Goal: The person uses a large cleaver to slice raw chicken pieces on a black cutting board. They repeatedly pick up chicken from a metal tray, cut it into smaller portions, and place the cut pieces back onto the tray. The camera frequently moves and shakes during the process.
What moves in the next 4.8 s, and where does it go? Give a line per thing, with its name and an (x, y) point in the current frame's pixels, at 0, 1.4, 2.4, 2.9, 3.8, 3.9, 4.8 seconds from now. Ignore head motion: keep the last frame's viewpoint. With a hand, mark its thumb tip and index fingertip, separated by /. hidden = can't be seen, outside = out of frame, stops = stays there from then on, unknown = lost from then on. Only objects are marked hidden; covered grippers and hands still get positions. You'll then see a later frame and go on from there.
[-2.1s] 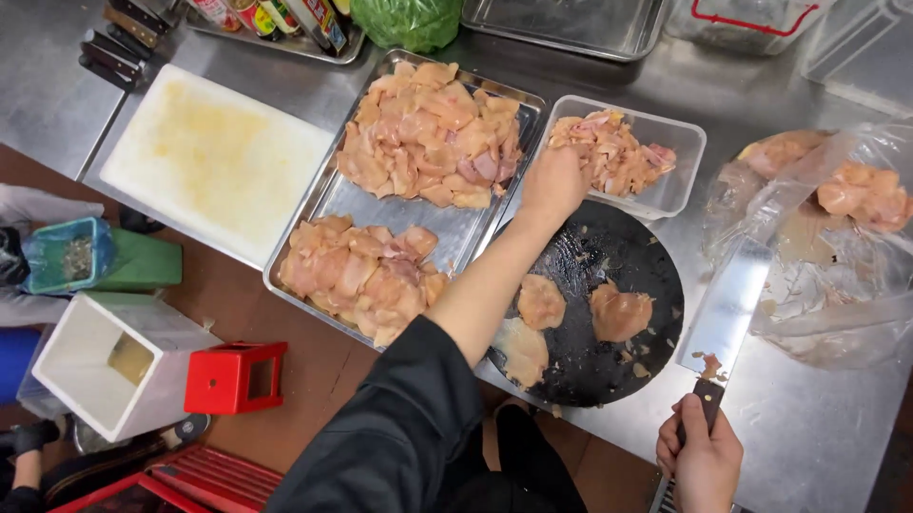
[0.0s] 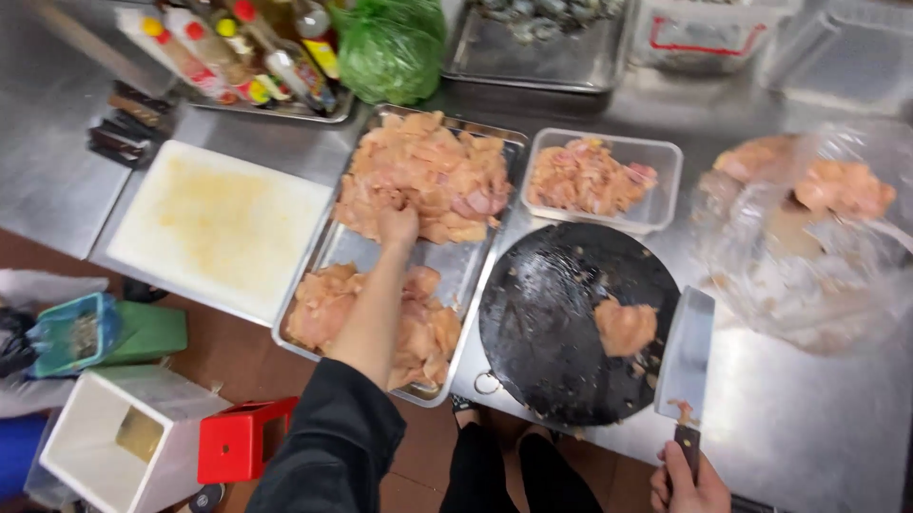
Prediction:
steel cleaver with dark handle: (686, 363) (609, 378) (574, 386) (548, 397) (515, 351) (513, 357) (515, 360)
flat raw chicken piece: (625, 326) (589, 356) (587, 367) (587, 370) (553, 373) stops
thin raw chicken slice: hidden hidden hidden hidden (510, 354) (502, 347) (454, 338)
left hand: (409, 204)/(413, 202) (585, 372)/(595, 351) (574, 366)/(593, 342) (562, 368)/(579, 341) (519, 359)/(515, 329) (504, 343)/(501, 324) (454, 351)/(451, 323)
right hand: (670, 441)/(656, 463) (594, 444)/(571, 459) (547, 445)/(527, 464) (527, 450)/(508, 472) (490, 416)/(494, 429) (489, 416)/(494, 432) (499, 425)/(501, 440)

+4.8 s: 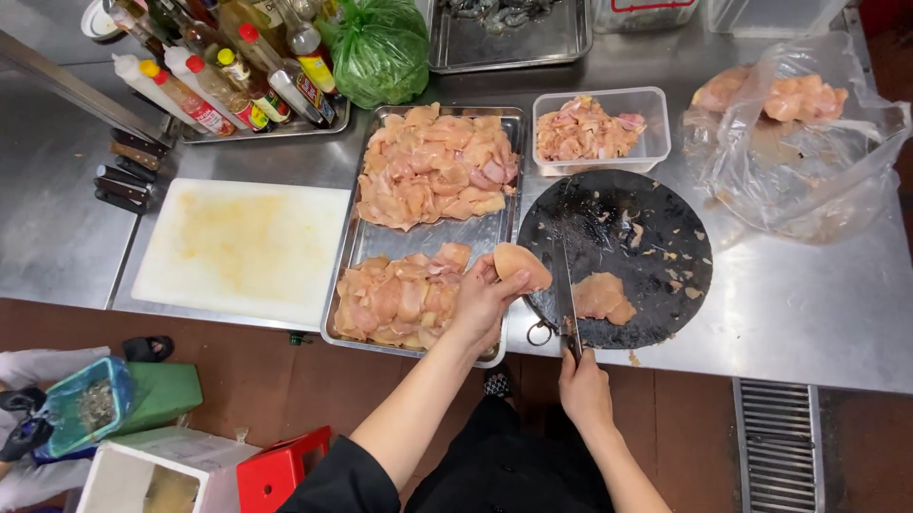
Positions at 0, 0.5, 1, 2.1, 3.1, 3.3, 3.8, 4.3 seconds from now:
steel cleaver with dark handle: (568, 292) (573, 316) (565, 297) (704, 333) (645, 301) (639, 300) (628, 297) (624, 294)
flat raw chicken piece: (603, 298) (603, 298) (603, 298) (629, 303) (619, 290) (617, 291) (613, 286) (609, 285)
thin raw chicken slice: (522, 266) (537, 272) (426, 272) hidden hidden hidden hidden hidden
left hand: (528, 273)/(513, 258) (562, 281)/(538, 251) (443, 269)/(436, 253) (632, 311)/(618, 294) (612, 305)/(624, 277) (611, 305)/(621, 278) (613, 305)/(623, 278) (599, 308)/(615, 281)
right hand: (568, 352)/(571, 368) (571, 352)/(579, 366) (571, 350)/(580, 370) (687, 393)/(673, 412) (651, 359)/(636, 381) (642, 357)/(627, 379) (626, 351)/(610, 373) (618, 343)/(607, 372)

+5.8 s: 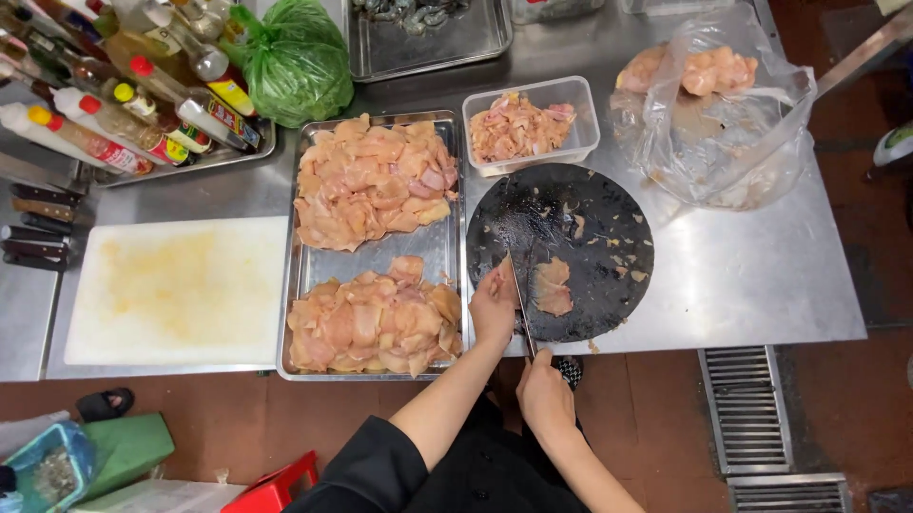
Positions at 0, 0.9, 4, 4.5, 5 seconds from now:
thin raw chicken slice: (504, 278) (324, 285) hidden hidden hidden
whole raw chicken breast: (718, 71) hidden (732, 79) (752, 106) (601, 207)
left hand: (505, 282)/(497, 268) (308, 290)/(313, 281) (734, 100)/(710, 79) (779, 90)/(737, 96) (589, 216)/(587, 218)
right hand: (530, 364)/(537, 370) (548, 354)/(564, 370) unknown

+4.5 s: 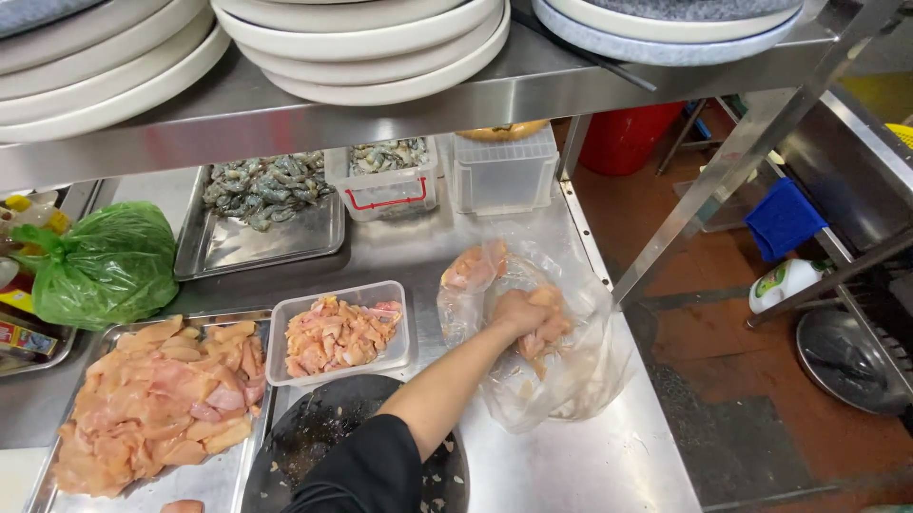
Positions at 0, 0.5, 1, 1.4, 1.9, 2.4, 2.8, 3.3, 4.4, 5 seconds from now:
whole raw chicken breast: (542, 321) (371, 452) (334, 503) outside outside outside outside (388, 478) stops
left hand: (557, 310)/(533, 306) (368, 459)/(371, 458) outside/(347, 479) outside outside outside outside outside outside outside

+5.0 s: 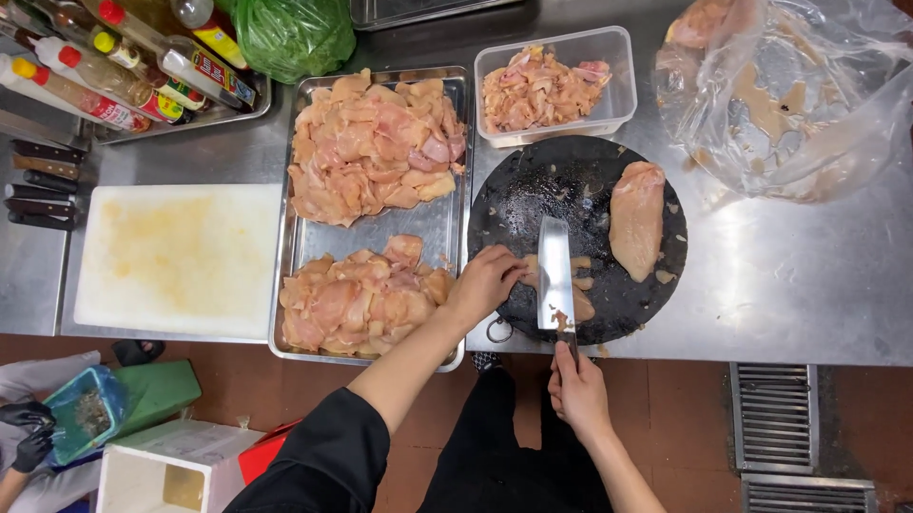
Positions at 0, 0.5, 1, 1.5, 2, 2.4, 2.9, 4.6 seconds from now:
steel cleaver with dark handle: (555, 279) (545, 270) (536, 275) (653, 269) (671, 279) (602, 258) (586, 312) (733, 284)
ragged raw chicken strip: (568, 289) (567, 292) (565, 293) (563, 290) (574, 298) (545, 270) (539, 272) hidden
small chicken trimming: hidden (528, 272) (519, 294) (510, 89) hidden hidden hidden hidden
left hand: (523, 271)/(524, 266) (522, 271)/(522, 268) (529, 303)/(525, 291) (511, 108)/(510, 78) (575, 298)/(553, 296) (531, 292)/(521, 285) (548, 299)/(547, 288) (446, 103)/(453, 109)
right hand: (560, 344)/(555, 375) (548, 333)/(540, 361) (537, 341)/(536, 363) (632, 355)/(622, 390) (668, 365)/(663, 389) (621, 339)/(621, 358) (620, 374)/(634, 378) (720, 369)/(718, 401)

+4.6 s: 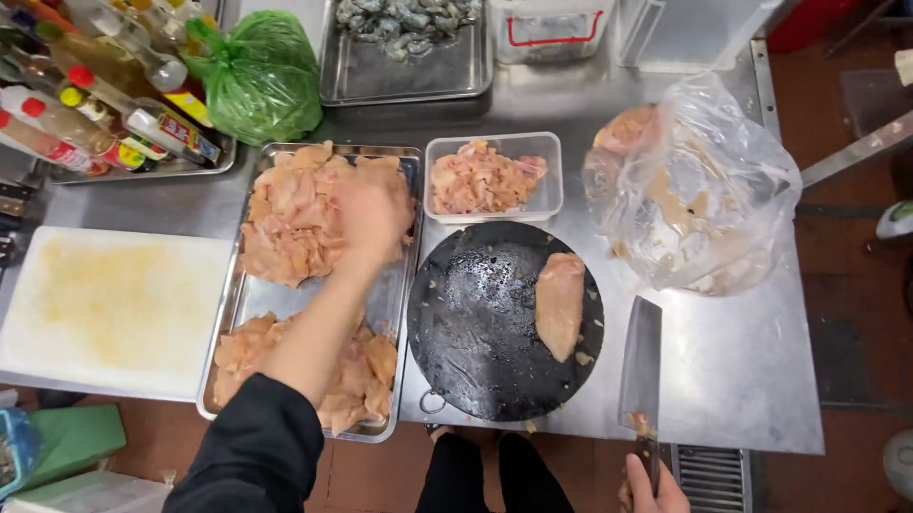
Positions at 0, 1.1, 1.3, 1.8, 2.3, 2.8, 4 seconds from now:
steel cleaver with dark handle: (641, 370) (492, 318) (485, 335) (477, 323) (484, 333) (500, 314) (482, 349)
whole raw chicken breast: (559, 305) (480, 316) (480, 316) (472, 323) (469, 327) (472, 326) (467, 341)
left hand: (390, 190)/(396, 195) (502, 369)/(478, 338) (484, 359)/(476, 336) (477, 362)/(468, 344) (475, 362)/(466, 344) (480, 364)/(472, 350) (473, 375)/(467, 351)
right hand: (627, 453)/(624, 485) (536, 379)/(544, 375) (529, 396)/(544, 405) (509, 383)/(532, 389) (517, 393)/(538, 401) (523, 374)/(548, 377) (507, 416)/(523, 422)

